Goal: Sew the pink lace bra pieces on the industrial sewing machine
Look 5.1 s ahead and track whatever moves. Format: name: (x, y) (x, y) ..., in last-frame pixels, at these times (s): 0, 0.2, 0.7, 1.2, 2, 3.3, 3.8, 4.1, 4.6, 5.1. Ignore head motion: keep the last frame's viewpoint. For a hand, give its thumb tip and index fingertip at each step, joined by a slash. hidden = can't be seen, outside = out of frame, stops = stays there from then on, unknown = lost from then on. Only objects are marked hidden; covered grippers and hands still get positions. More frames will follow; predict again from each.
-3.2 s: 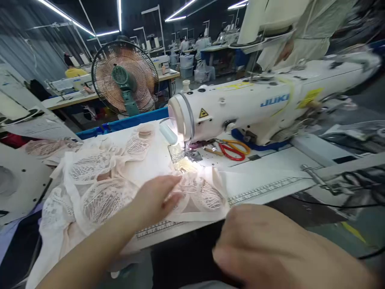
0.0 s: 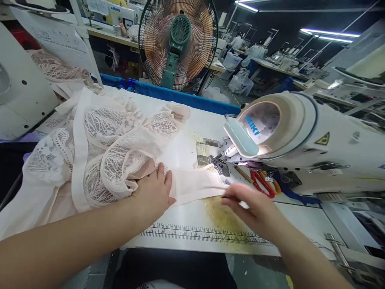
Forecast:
pink lace bra: (144, 173) (147, 172) (158, 173) (151, 174) (149, 177) (148, 177) (148, 176) (148, 176) (150, 175) (147, 177)
small flat gray metal blade: (207, 177) (189, 173) (198, 170) (199, 172) (175, 165) (170, 163) (161, 159) (164, 160) (180, 164) (177, 162)
left hand: (171, 198)/(170, 173) (176, 202)/(176, 177) (182, 208)/(158, 207) (165, 181)/(165, 168) (164, 195)/(165, 164) (166, 196)/(166, 166) (166, 195)/(166, 167) (166, 196)/(166, 167) (166, 193)/(162, 170) (168, 198)/(168, 172)
right hand: (227, 199)/(227, 205) (189, 177)/(189, 180) (197, 172)/(196, 176) (199, 172)/(198, 178) (178, 169)/(172, 162) (178, 168)/(172, 167) (168, 164)/(162, 161) (172, 166)/(166, 165) (182, 164)/(185, 171) (180, 166)/(181, 169)

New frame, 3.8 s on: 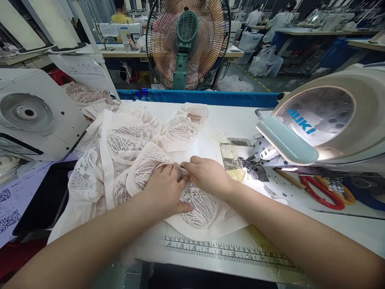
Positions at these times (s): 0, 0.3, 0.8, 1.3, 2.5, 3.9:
small flat gray metal blade: (183, 167) (186, 168) (205, 172) (200, 170) (195, 175) (190, 173)
left hand: (193, 207)/(189, 175) (193, 208)/(189, 174) (193, 204)/(185, 179) (196, 210)/(192, 180) (197, 213)/(187, 180) (197, 214)/(188, 182)
right hand: (191, 172)/(184, 169) (196, 174)/(189, 173) (207, 172)/(212, 180) (205, 173)/(207, 178) (205, 180)/(197, 178) (199, 177)/(191, 174)

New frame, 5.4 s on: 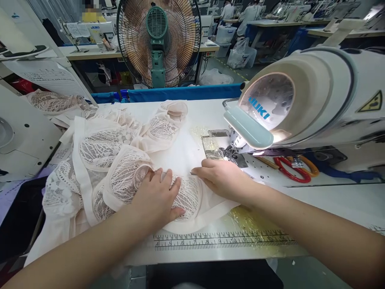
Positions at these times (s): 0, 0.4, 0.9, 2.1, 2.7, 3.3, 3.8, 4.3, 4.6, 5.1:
small flat gray metal blade: (192, 173) (183, 172) (191, 175) hidden hidden hidden hidden hidden hidden hidden
left hand: (183, 209)/(179, 180) (182, 208)/(179, 179) (181, 207)/(178, 180) (202, 213)/(196, 184) (202, 213)/(194, 187) (202, 214)/(195, 184) stops
right hand: (203, 175)/(195, 175) (192, 174)/(185, 173) (202, 176)/(195, 178) (198, 180)/(190, 176) (194, 178)/(188, 178) (198, 179)/(192, 179) (204, 182)/(198, 180) (200, 180)/(192, 177) (200, 180)/(193, 178) (206, 179)/(200, 178)

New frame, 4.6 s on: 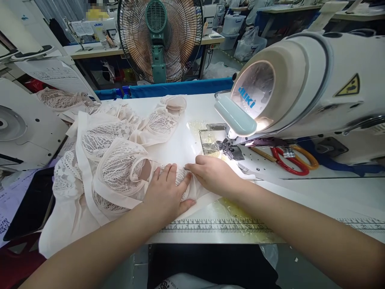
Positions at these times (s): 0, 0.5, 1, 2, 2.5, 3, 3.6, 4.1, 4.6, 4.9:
pink lace bra: (149, 181) (148, 180) (147, 180) (142, 180) stops
small flat gray metal blade: hidden hidden hidden (174, 168) (185, 166) (179, 166) (196, 162) (183, 165) (185, 165) (190, 164)
right hand: (195, 170)/(189, 170) (200, 169)/(195, 169) (206, 172)/(198, 173) (180, 167)/(177, 168) (194, 164)/(191, 167) (187, 165)/(184, 168) (202, 160)/(204, 164) (188, 163)/(187, 166) (190, 164)/(190, 166) (197, 162)/(197, 164)

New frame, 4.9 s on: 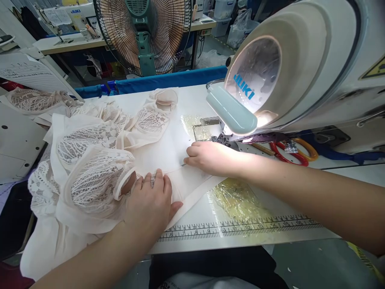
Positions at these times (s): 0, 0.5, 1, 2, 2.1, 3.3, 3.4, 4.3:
pink lace bra: (130, 187) (127, 186) (131, 184) (130, 182) (128, 182) stops
small flat gray metal blade: (184, 165) (197, 160) (208, 190) (178, 157) (179, 156) hidden hidden hidden
left hand: (175, 200)/(166, 178) (175, 198)/(167, 177) (174, 178)/(178, 176) (198, 185)/(186, 162) stops
right hand: (191, 162)/(192, 164) (210, 160)/(209, 165) (212, 189)/(201, 188) (190, 158)/(179, 154) (191, 157)/(180, 154) (207, 152)/(203, 153) (203, 149)/(204, 155) (206, 148)/(207, 155)

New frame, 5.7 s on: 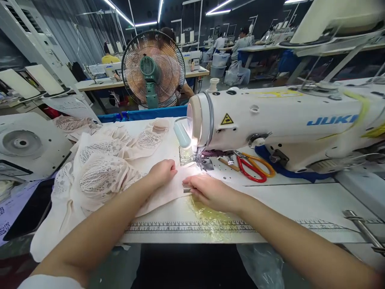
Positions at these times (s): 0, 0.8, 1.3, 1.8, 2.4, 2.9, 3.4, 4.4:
small flat gray metal blade: (187, 189) (179, 168) (182, 168) (219, 176) (281, 189) stops
right hand: (194, 190)/(186, 190) (188, 168)/(184, 171) (192, 171)/(191, 174) unknown

